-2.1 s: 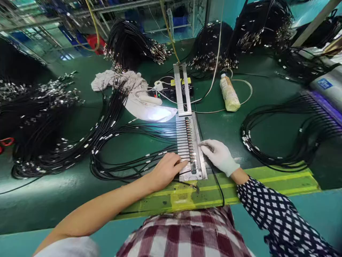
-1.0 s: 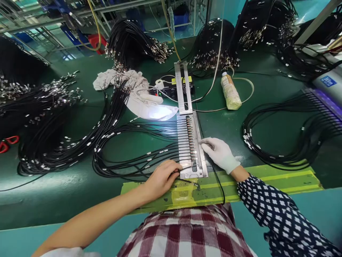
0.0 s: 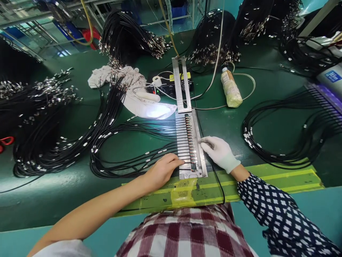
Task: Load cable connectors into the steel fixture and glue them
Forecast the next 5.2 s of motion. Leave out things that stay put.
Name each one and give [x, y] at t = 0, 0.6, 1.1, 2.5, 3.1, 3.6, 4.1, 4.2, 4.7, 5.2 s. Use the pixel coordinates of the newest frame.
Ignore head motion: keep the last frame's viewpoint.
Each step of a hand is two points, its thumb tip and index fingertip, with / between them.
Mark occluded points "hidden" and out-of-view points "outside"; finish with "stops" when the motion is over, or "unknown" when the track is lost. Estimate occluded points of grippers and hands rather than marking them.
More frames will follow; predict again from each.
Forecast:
black glue syringe with white label and green cap: [225, 70] [225, 70] [225, 70] [225, 70] [225, 70] [237, 56] [259, 31] [287, 29] [265, 107] [261, 128]
tape-wrapped cardboard sleeve: [231, 89] [231, 89] [231, 89] [231, 89] [230, 85] [242, 82] [255, 78] [265, 81] [221, 141] [206, 166]
left hand: [171, 165]/[180, 163] [167, 168]/[178, 164] [170, 168]/[178, 167] [180, 167]/[189, 163] [190, 142]/[183, 122] [195, 139]/[184, 119] [198, 163]/[190, 134] [198, 163]/[190, 135] [201, 166]/[199, 134] [192, 186]/[203, 171]
right hand: [198, 143]/[195, 142] [198, 143]/[195, 143] [198, 143]/[195, 143] [202, 166]/[195, 161] [222, 101]/[225, 90] unknown

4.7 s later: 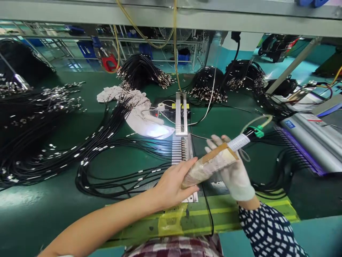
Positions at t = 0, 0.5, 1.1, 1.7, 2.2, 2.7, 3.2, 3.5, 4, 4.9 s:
black glue syringe with white label and green cap: [238, 143] [239, 157] [271, 151] [208, 158] [210, 138] [205, 143] [201, 143] stops
tape-wrapped cardboard sleeve: [209, 165] [196, 188] [213, 123] stops
left hand: [192, 188]/[192, 157] [184, 205]/[194, 193] [210, 133]/[207, 123] [170, 136]/[169, 135] [167, 139]/[165, 140] stops
right hand: [227, 159]/[212, 140] [251, 150]/[224, 144] [281, 151]/[259, 142] [194, 156]/[192, 152] [191, 141]/[192, 138] [188, 145]/[187, 141] [185, 146]/[183, 142] stops

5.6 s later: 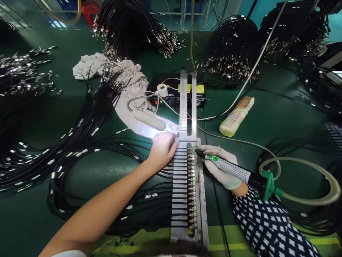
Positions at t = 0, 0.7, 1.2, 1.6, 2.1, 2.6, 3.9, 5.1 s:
black glue syringe with white label and green cap: [234, 170] [235, 171] [234, 170] [241, 179] [236, 175] [238, 177] [246, 185] [240, 183]
right hand: [200, 159]/[199, 154] [200, 160]/[200, 156] [200, 159]/[199, 154] [204, 165]/[203, 159] [200, 162]/[200, 158] [201, 165]/[200, 160] [205, 169]/[205, 163] [202, 169]/[201, 164]

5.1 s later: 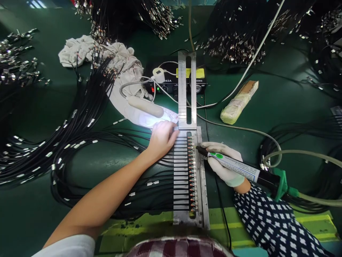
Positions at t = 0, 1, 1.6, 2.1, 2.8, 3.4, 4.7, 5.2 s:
black glue syringe with white label and green cap: [242, 168] [241, 174] [243, 174] [243, 174] [247, 183] [244, 181] [253, 191] [245, 186]
right hand: [203, 157]/[202, 151] [203, 161]/[202, 155] [203, 162]/[202, 157] [203, 161]/[202, 155] [204, 167]/[205, 160] [203, 166]/[203, 161] [207, 172]/[208, 165] [204, 171]/[203, 165]

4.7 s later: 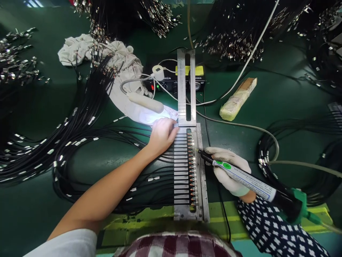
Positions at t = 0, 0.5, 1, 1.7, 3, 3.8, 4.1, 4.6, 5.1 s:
black glue syringe with white label and green cap: [251, 182] [243, 178] [245, 181] [243, 178] [246, 186] [245, 184] [245, 183] [253, 198] [245, 192]
right hand: [206, 165]/[207, 158] [203, 165]/[203, 159] [203, 168]/[203, 161] [203, 166]/[203, 159] [204, 171]/[203, 166] [204, 171]/[203, 165] [203, 169]/[203, 163] [207, 178]/[207, 171] [203, 176]/[203, 170]

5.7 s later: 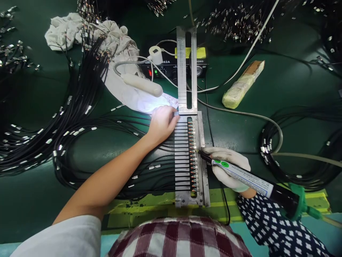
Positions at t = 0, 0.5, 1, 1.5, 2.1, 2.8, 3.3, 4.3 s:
black glue syringe with white label and green cap: [251, 181] [249, 178] [250, 186] [251, 186] [252, 187] [261, 197] [252, 193] [254, 194]
right hand: [206, 165]/[206, 159] [205, 163]/[205, 157] [206, 170]/[206, 163] [206, 169]/[206, 163] [207, 170]/[207, 163] [211, 175]/[211, 167] [205, 175]/[206, 167] [207, 176]/[206, 169]

